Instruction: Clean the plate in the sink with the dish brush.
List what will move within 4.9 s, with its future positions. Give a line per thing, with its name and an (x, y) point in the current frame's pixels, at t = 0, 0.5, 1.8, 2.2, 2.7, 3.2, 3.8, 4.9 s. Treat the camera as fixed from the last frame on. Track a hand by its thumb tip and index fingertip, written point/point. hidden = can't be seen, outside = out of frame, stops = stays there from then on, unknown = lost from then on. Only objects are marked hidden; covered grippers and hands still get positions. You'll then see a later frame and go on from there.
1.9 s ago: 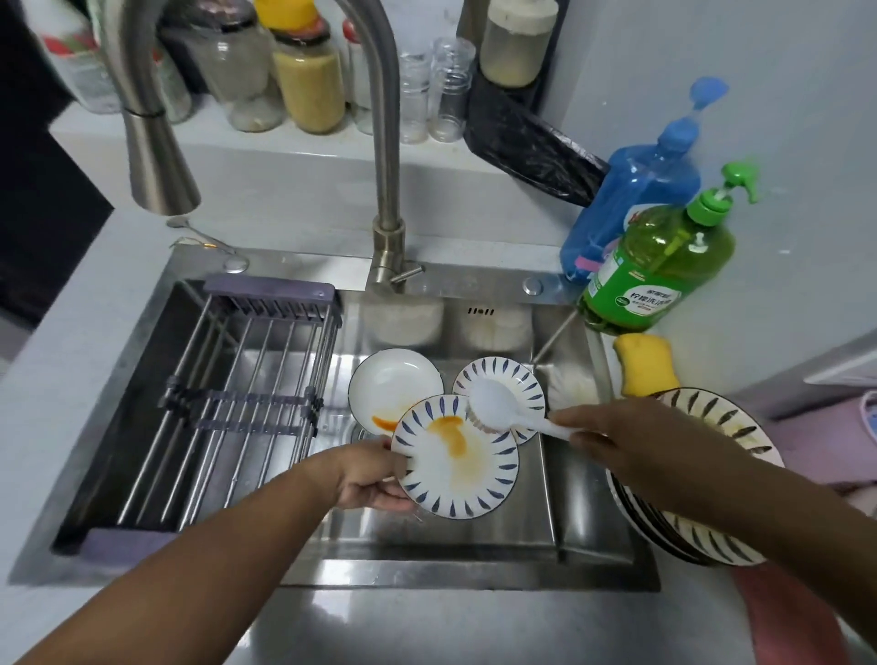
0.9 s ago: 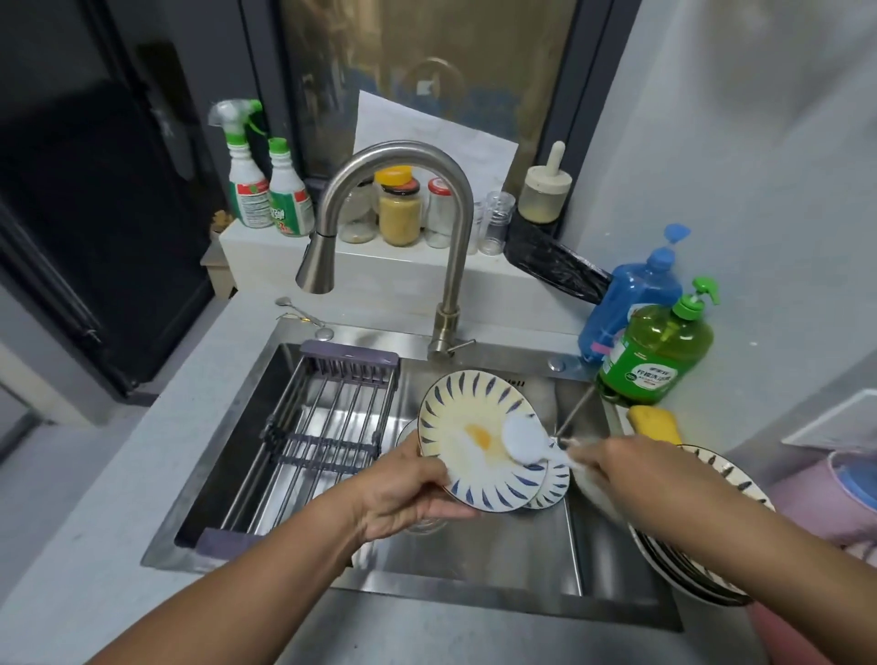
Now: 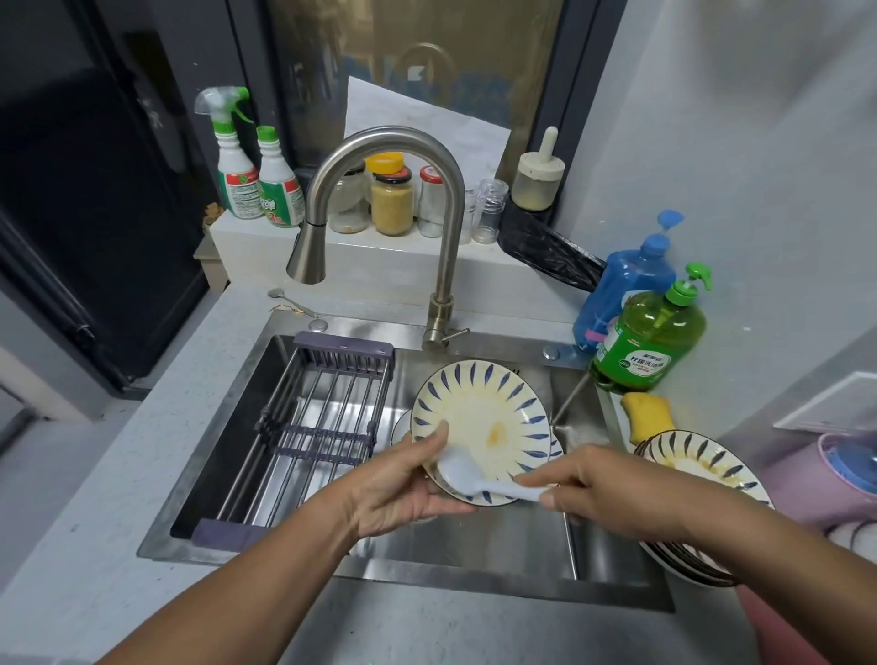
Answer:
white dish brush: (537, 494) (555, 423) (572, 458) (554, 458) (608, 508) (795, 417) (812, 455) (572, 404)
blue-striped plate: (481, 431) (503, 472) (505, 447) (515, 459) (530, 429) (684, 462) (719, 498) (713, 495)
plain white plate with dark rim: (404, 429) (404, 429) (404, 429) (404, 429) (404, 429) (404, 429) (404, 429) (430, 444)
left hand: (463, 440)/(467, 443) (466, 465)/(473, 453) (472, 439)/(479, 435) (476, 439)/(487, 442) (492, 412)/(497, 413) (623, 401)/(629, 430) (651, 450)/(639, 442) (418, 472)/(411, 472)
right hand: (538, 492)/(509, 475) (585, 431)/(535, 401) (579, 462)/(553, 444) (566, 467)/(542, 452) (623, 509)/(604, 508) (810, 422)/(777, 394) (818, 457)/(786, 427) (577, 403)/(557, 388)

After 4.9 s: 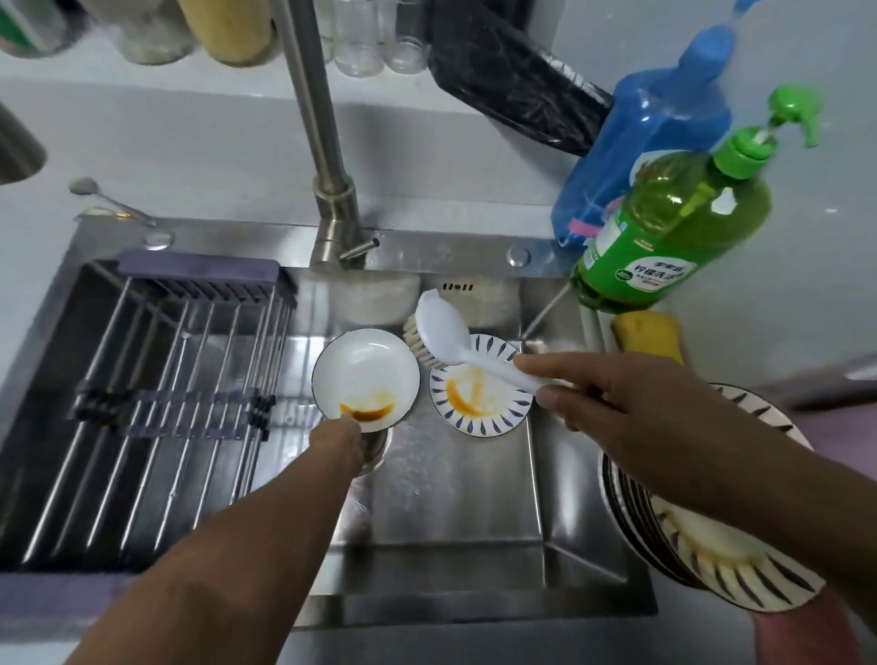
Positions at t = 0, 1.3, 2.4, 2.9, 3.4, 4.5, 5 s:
white dish brush: (534, 384) (478, 434) (459, 591) (431, 547) (548, 500) (503, 600) (540, 421)
plain white plate with dark rim: (366, 380) (417, 452) (349, 418) (403, 462) (379, 477) (364, 456) (378, 481)
left hand: (351, 418)/(344, 416) (352, 554)/(391, 475) (292, 517)/(309, 428) (340, 575)/(377, 469) (285, 468)/(339, 461) (267, 429)/(336, 432) (302, 439)/(350, 426)
right hand: (543, 384)/(512, 354) (492, 445)/(441, 399) (463, 607)/(427, 562) (433, 547)/(387, 503) (559, 510)/(497, 460) (507, 600)/(448, 565) (598, 450)/(511, 393)

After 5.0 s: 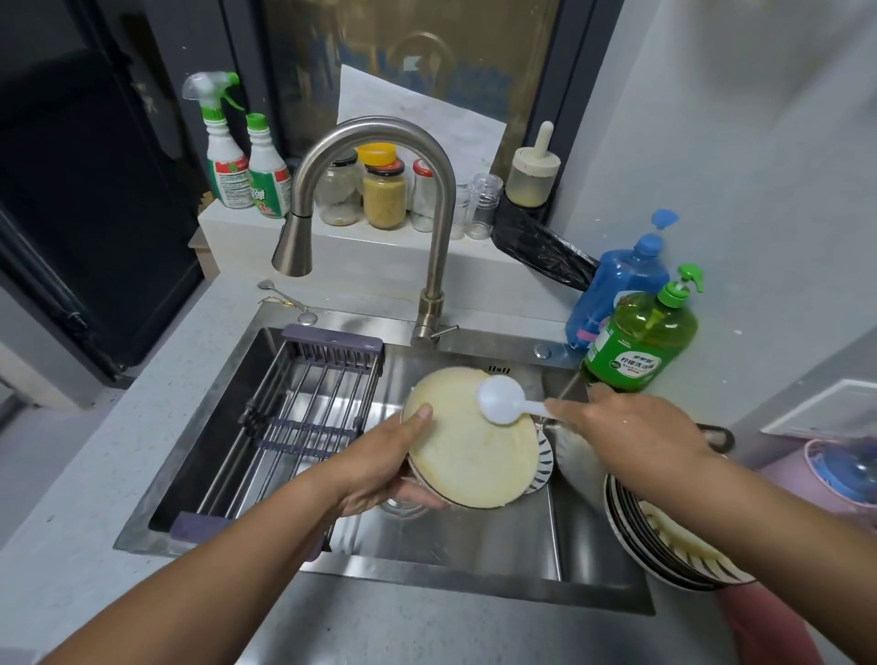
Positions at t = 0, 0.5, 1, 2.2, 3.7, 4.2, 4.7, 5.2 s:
white dish brush: (562, 411) (621, 415) (793, 413) (712, 424) (597, 425) (549, 452) (544, 412) (581, 463)
plain white plate with dark rim: (471, 437) (525, 417) (681, 465) (711, 497) stops
blue-striped plate: (541, 459) (541, 459) (541, 459) (540, 438) (532, 411) (507, 417) (505, 433) (474, 408)
left hand: (435, 407)/(449, 417) (475, 372)/(495, 396) (634, 399)/(615, 440) (538, 432)/(516, 438) (484, 454)/(497, 432) (460, 467)/(488, 435) (451, 479)/(481, 433) (437, 461)/(456, 417)
right hand: (594, 426)/(546, 396) (625, 412)/(596, 394) (803, 408)/(769, 382) (713, 420)/(689, 396) (602, 425)/(576, 407) (555, 459)/(528, 442) (556, 423)/(517, 390) (590, 469)/(561, 452)

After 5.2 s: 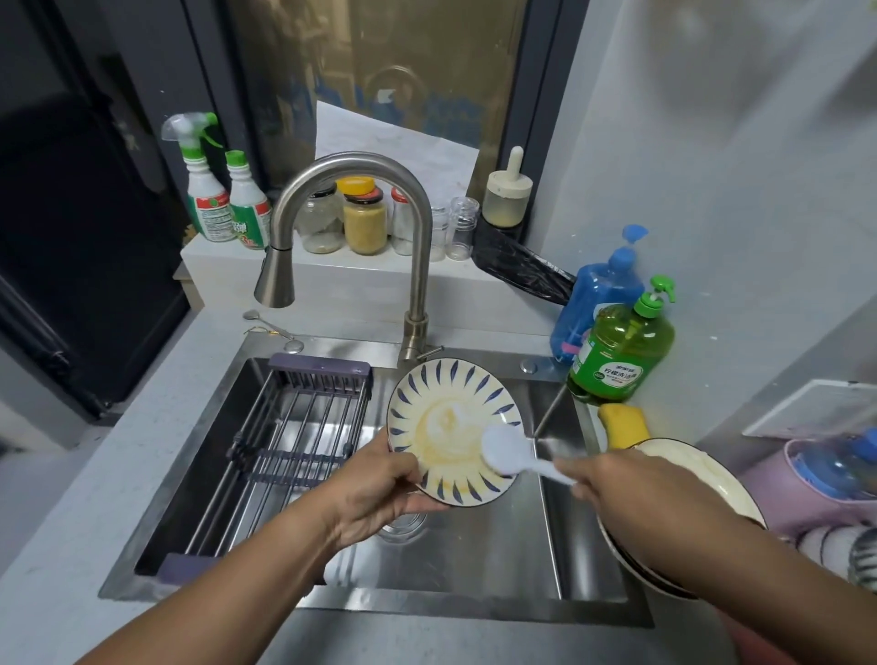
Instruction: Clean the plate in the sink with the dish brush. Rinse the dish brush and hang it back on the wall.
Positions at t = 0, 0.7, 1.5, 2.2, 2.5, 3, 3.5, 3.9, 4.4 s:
white dish brush: (567, 479) (585, 472) (578, 472) (773, 410) (822, 447) (829, 444) (743, 437) (627, 416) (521, 400)
blue-striped plate: (455, 432) (466, 458) (470, 442) (618, 446) (669, 478) (677, 503) (688, 511) (700, 514) (700, 514)
left hand: (426, 486)/(443, 439) (433, 448)/(447, 450) (445, 435)/(450, 427) (565, 392)/(583, 418) (626, 418)/(628, 446) (645, 436)/(635, 455) (655, 448)/(601, 423) (441, 407)/(444, 401) (277, 312)/(245, 255)
right hand: (576, 484)/(547, 468) (590, 479)/(555, 456) (604, 480)/(577, 480) (750, 411)/(730, 376) (792, 453)/(780, 422) (818, 447)/(804, 448) (739, 431)/(733, 450) (593, 441)/(619, 431) (499, 418)/(525, 424)

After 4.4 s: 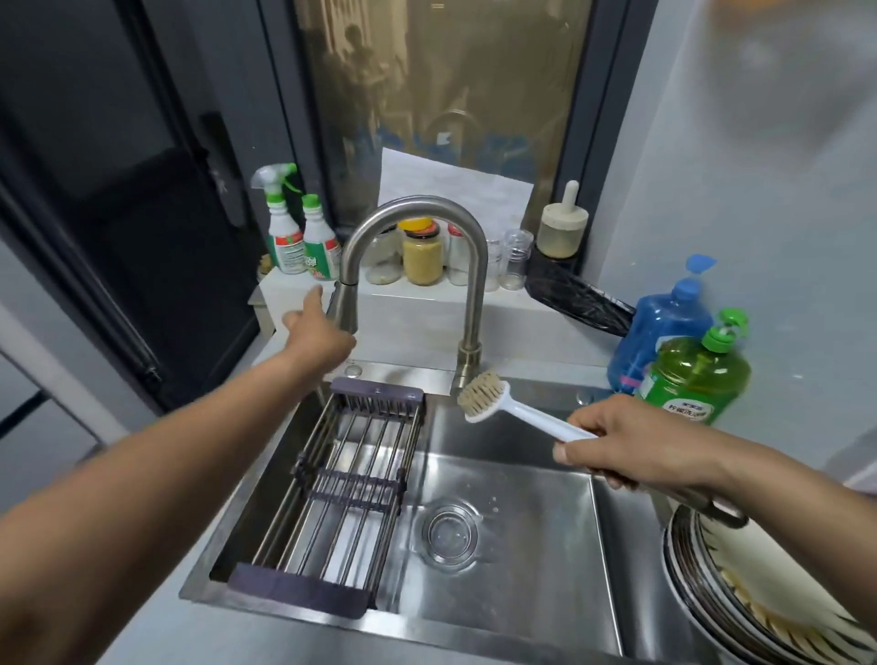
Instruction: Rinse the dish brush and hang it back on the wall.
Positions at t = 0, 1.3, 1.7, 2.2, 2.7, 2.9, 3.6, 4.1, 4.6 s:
white dish brush: (578, 437) (611, 472) (605, 467) (592, 498) (587, 507) (583, 510) (573, 504) (573, 493) (586, 493)
curved steel faucet spout: (422, 206) (523, 226) stops
steel faucet lever: hidden hidden (489, 375) (483, 382) (478, 390) stops
left hand: (343, 341)/(317, 289) (519, 339)/(546, 319) (496, 377)/(493, 375) (488, 385)/(484, 395) (498, 403)/(483, 383) (511, 423)/(524, 435) (522, 419)/(538, 445) (516, 424)/(529, 445) (506, 426)/(524, 448)
right hand: (555, 454)/(582, 462) (597, 485)/(615, 488) (573, 464)/(606, 492) (566, 490)/(589, 518) (568, 500)/(587, 528) (563, 507)/(582, 533) (558, 495)/(575, 537) (563, 487)/(578, 530) (576, 481)/(588, 506)

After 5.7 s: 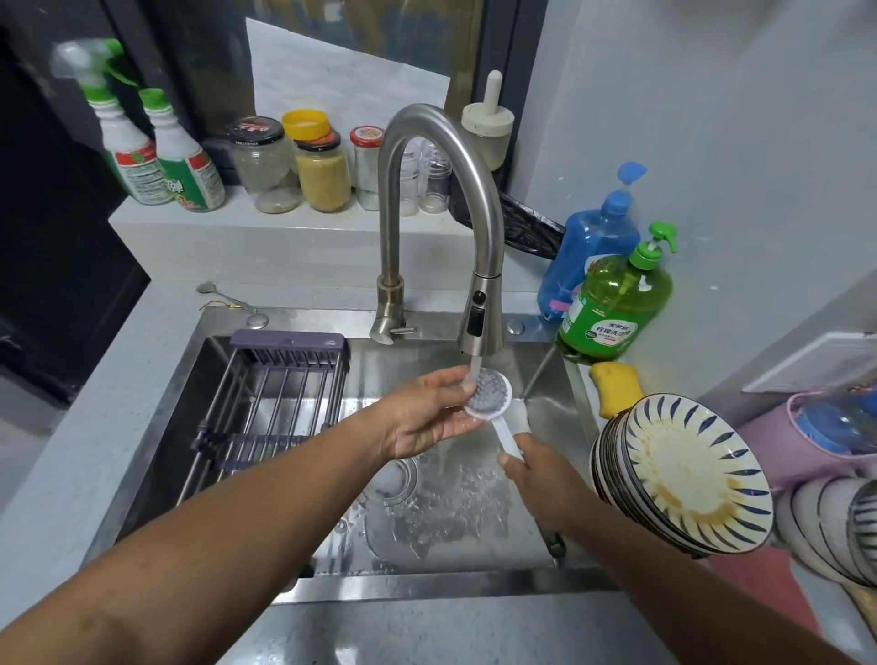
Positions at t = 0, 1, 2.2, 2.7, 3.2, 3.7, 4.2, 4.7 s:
white dish brush: (513, 451) (469, 415) (449, 397) (459, 400) (497, 361) (544, 324) (567, 345) (548, 351)
left hand: (472, 394)/(477, 375) (475, 393)/(461, 341) (378, 403)/(390, 443) (438, 441)/(454, 408) (477, 391)/(479, 397) (462, 419)/(458, 398) (515, 393)/(472, 392) (500, 299)/(485, 283)
right hand: (505, 451)/(510, 462) (461, 408)/(448, 397) (494, 381)/(489, 362) (489, 361)/(493, 356) (508, 335)/(517, 326) (542, 302)/(554, 302) (571, 326)/(574, 316) (555, 328)/(555, 326)

